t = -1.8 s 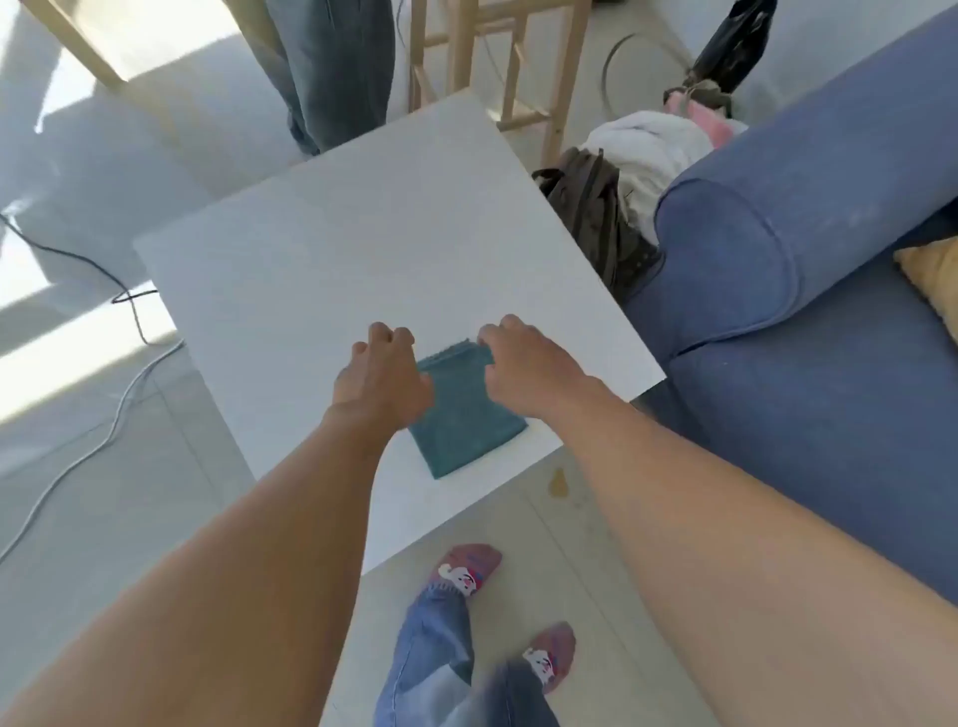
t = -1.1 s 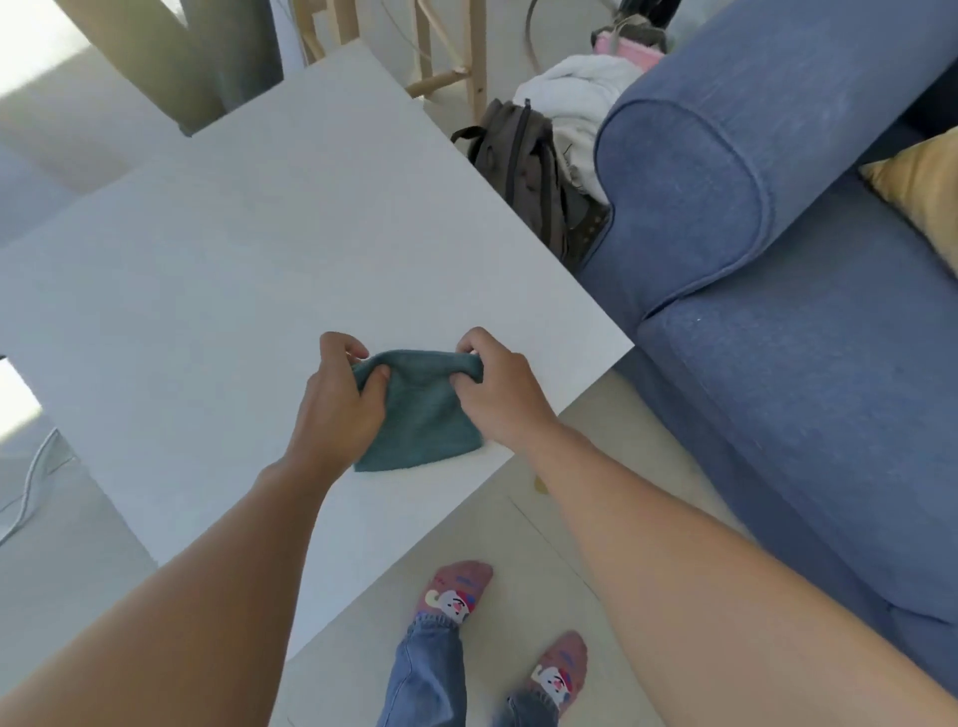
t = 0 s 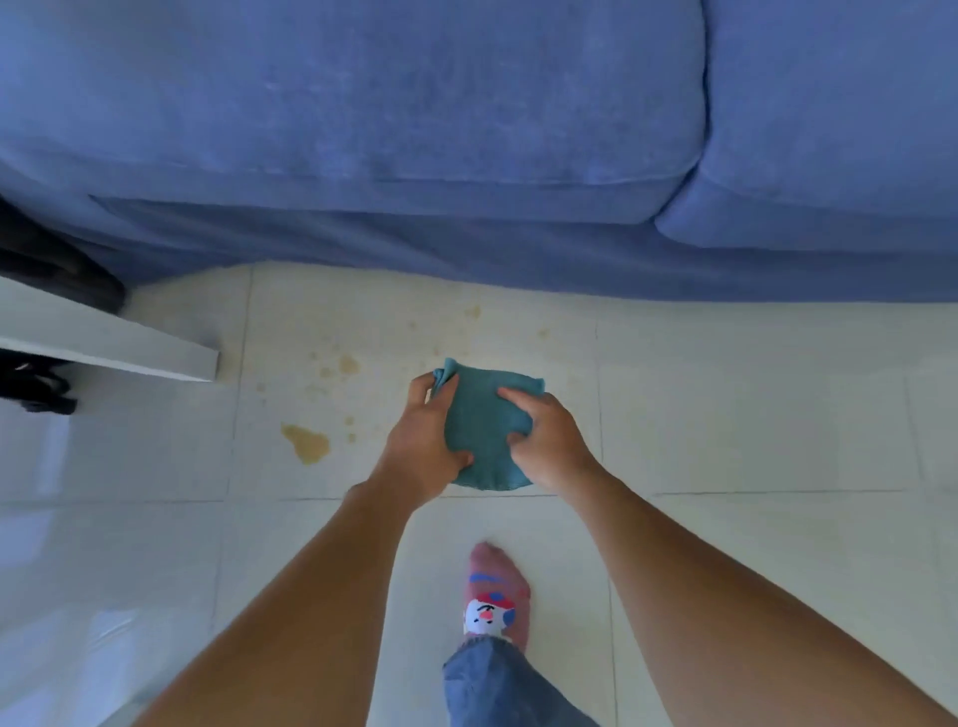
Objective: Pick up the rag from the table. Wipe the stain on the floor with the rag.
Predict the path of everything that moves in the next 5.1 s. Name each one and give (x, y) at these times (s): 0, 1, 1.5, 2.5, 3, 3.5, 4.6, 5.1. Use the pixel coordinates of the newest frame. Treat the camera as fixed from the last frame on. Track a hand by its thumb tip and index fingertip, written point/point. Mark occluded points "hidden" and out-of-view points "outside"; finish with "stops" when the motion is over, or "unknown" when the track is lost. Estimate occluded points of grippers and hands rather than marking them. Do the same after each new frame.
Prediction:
folded teal rag: (488, 426) (560, 414) (547, 451) (516, 425) (516, 443) (549, 370) (515, 323) (476, 301)
left hand: (468, 454)/(454, 371) (477, 446)/(452, 406) (451, 483)/(399, 424) (447, 483)/(396, 423) (454, 474)/(404, 412) (422, 396)/(408, 354) stops
right hand: (515, 433)/(500, 388) (522, 422)/(535, 385) (513, 468)/(523, 428) (474, 438)/(488, 400) (487, 469)/(488, 428) (510, 379)/(523, 345) (487, 337)/(486, 304) (444, 312)/(436, 286)

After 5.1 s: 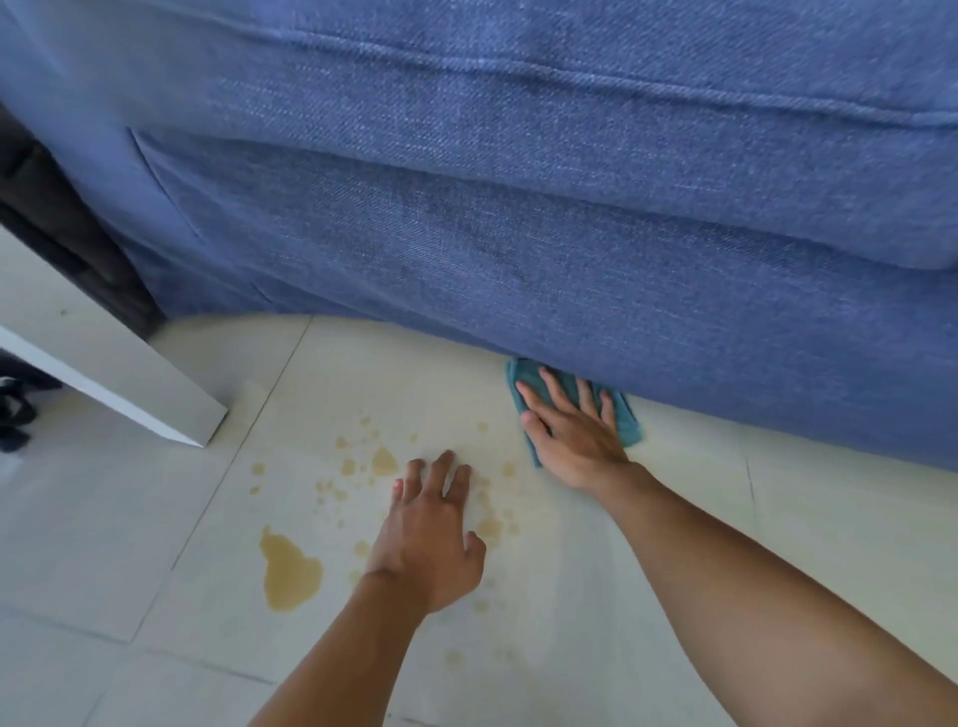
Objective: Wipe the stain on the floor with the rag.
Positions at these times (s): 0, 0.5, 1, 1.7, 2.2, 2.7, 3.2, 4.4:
folded teal rag: (572, 406) (536, 438) (586, 443) (573, 502) (486, 483) (440, 498) (426, 440) (292, 458)
left hand: (471, 532)/(461, 462) (486, 538)/(464, 465) (472, 518)/(462, 462) (437, 536)/(438, 469) (337, 607)/(291, 533) (300, 634)/(194, 572) (300, 632)/(201, 572) (306, 641)/(187, 574)
right hand: (526, 413)/(519, 379) (499, 463)/(481, 423) (553, 461)/(538, 418) (542, 526)/(521, 478) (435, 515)/(422, 466) (420, 543)/(386, 509) (396, 452)/(383, 408) (276, 500)/(241, 446)

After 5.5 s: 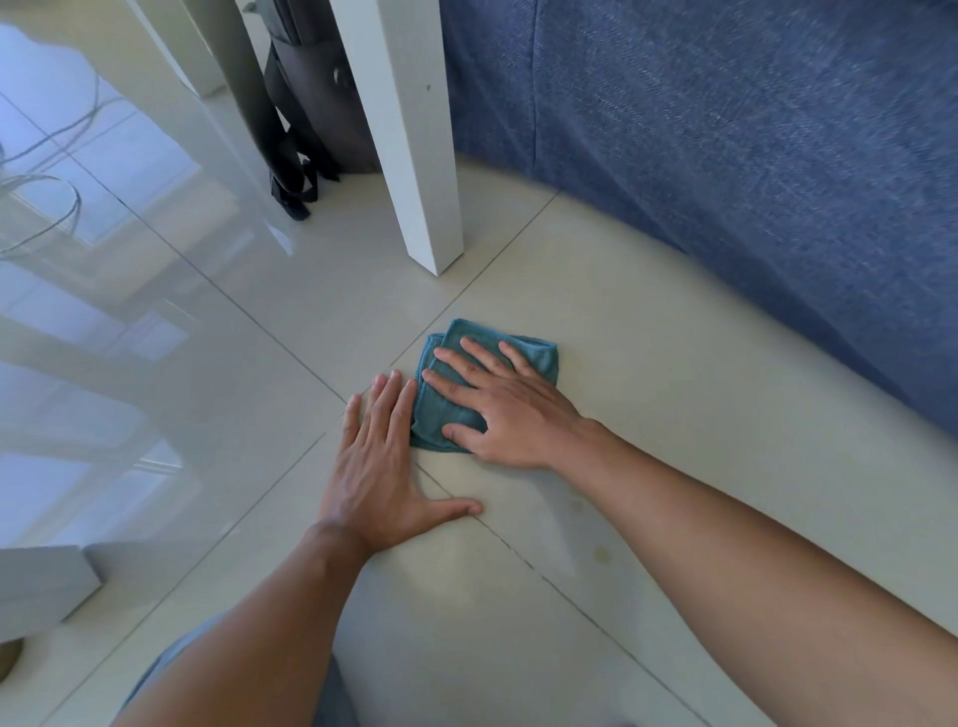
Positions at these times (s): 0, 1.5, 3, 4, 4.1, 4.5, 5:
folded teal rag: (484, 387) (785, 535) (634, 331) (498, 351) (510, 355) (723, 504) (655, 536)
left hand: (485, 504)/(410, 380) (531, 539)/(493, 440) (534, 521)/(492, 434) (504, 479)/(442, 412) (498, 481)/(441, 412) (534, 476)/(512, 401) (534, 458)/(522, 399)
right hand: (445, 424)/(427, 363) (728, 518)/(775, 476) (586, 338)/(607, 292) (463, 382)/(458, 327) (471, 380)/(470, 325) (661, 498)/(694, 443) (607, 547)/(633, 482)

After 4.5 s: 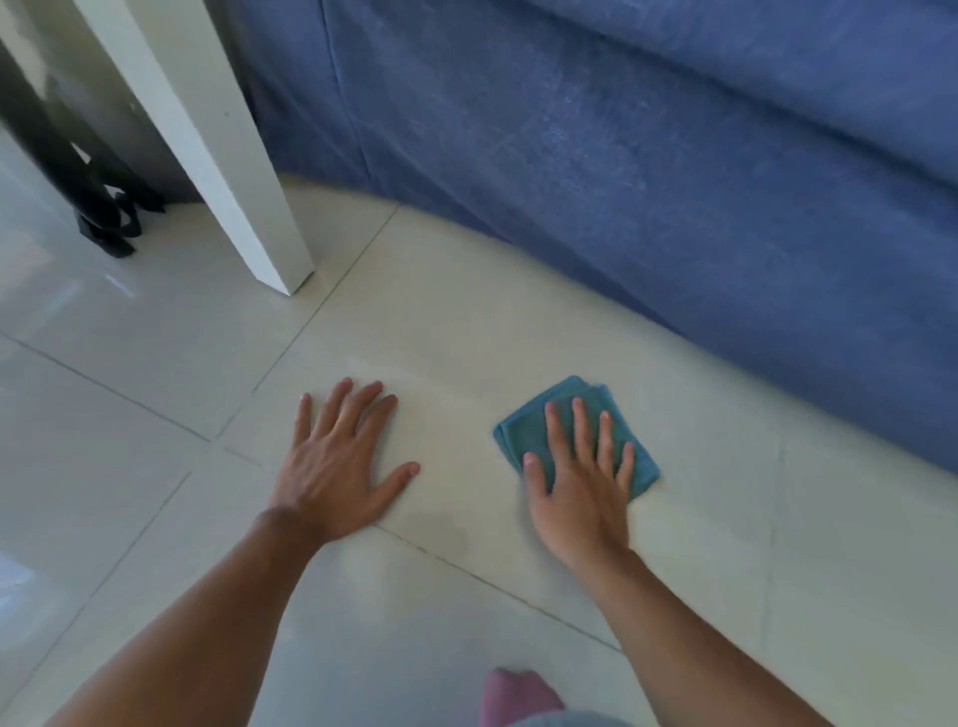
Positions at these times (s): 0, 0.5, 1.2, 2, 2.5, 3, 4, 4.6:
folded teal rag: (576, 448) (527, 490) (510, 304) (423, 409) (564, 507) (555, 387) (415, 333) (359, 427)
left hand: (415, 464)/(386, 401) (411, 447)/(396, 396) (404, 424)/(384, 370) (334, 451)/(318, 403) (421, 441)/(407, 396) (403, 423)/(392, 379) (256, 429)/(258, 384) (235, 445)/(240, 404)
right hand: (527, 456)/(549, 404) (490, 510)/(504, 448) (471, 310)/(485, 271) (388, 449)/(387, 387) (524, 527)/(544, 464) (516, 388)/(543, 345) (375, 351)/(384, 302) (328, 476)/(313, 410)

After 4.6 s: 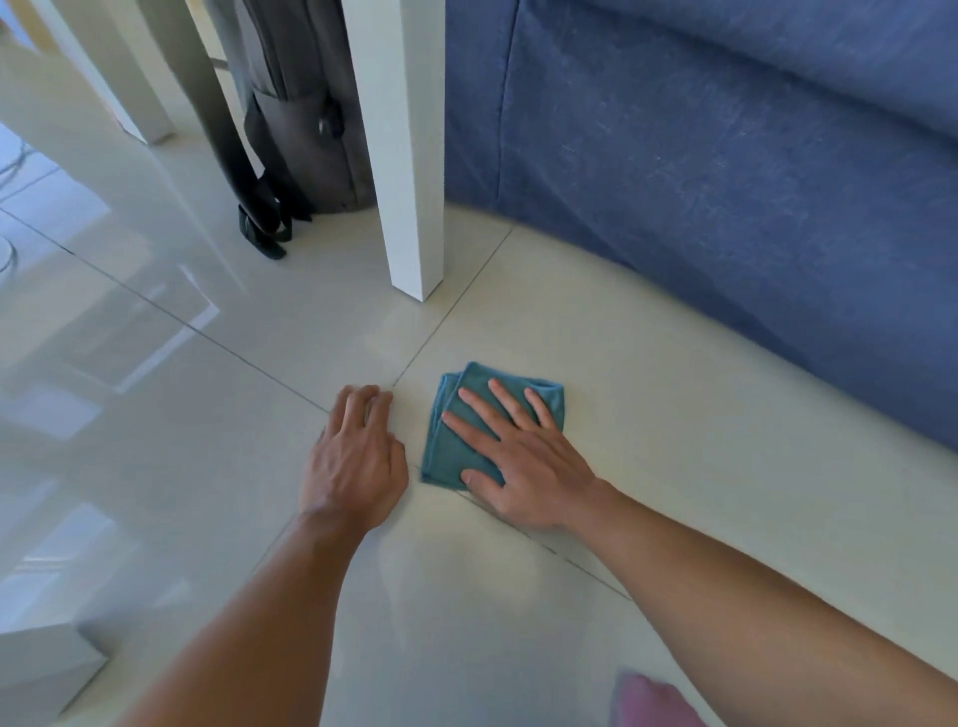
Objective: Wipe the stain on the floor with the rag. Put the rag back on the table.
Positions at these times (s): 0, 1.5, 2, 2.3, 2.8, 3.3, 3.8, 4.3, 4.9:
folded teal rag: (493, 429) (627, 366) (615, 422) (617, 426) (602, 431) (626, 427) (632, 383) outside hidden
left hand: (389, 435)/(383, 398) (576, 374)/(596, 349) (606, 436)/(629, 371) (578, 444)/(586, 446) (575, 378)/(562, 357) (613, 393)/(617, 366) (611, 387)/(606, 304) outside unknown
right hand: (464, 472)/(450, 410) (667, 410)/(656, 402) (644, 418)/(625, 408) (665, 416)/(641, 413) (655, 400)/(640, 396) (666, 404)/(658, 374) (671, 396)/(656, 364) outside unknown

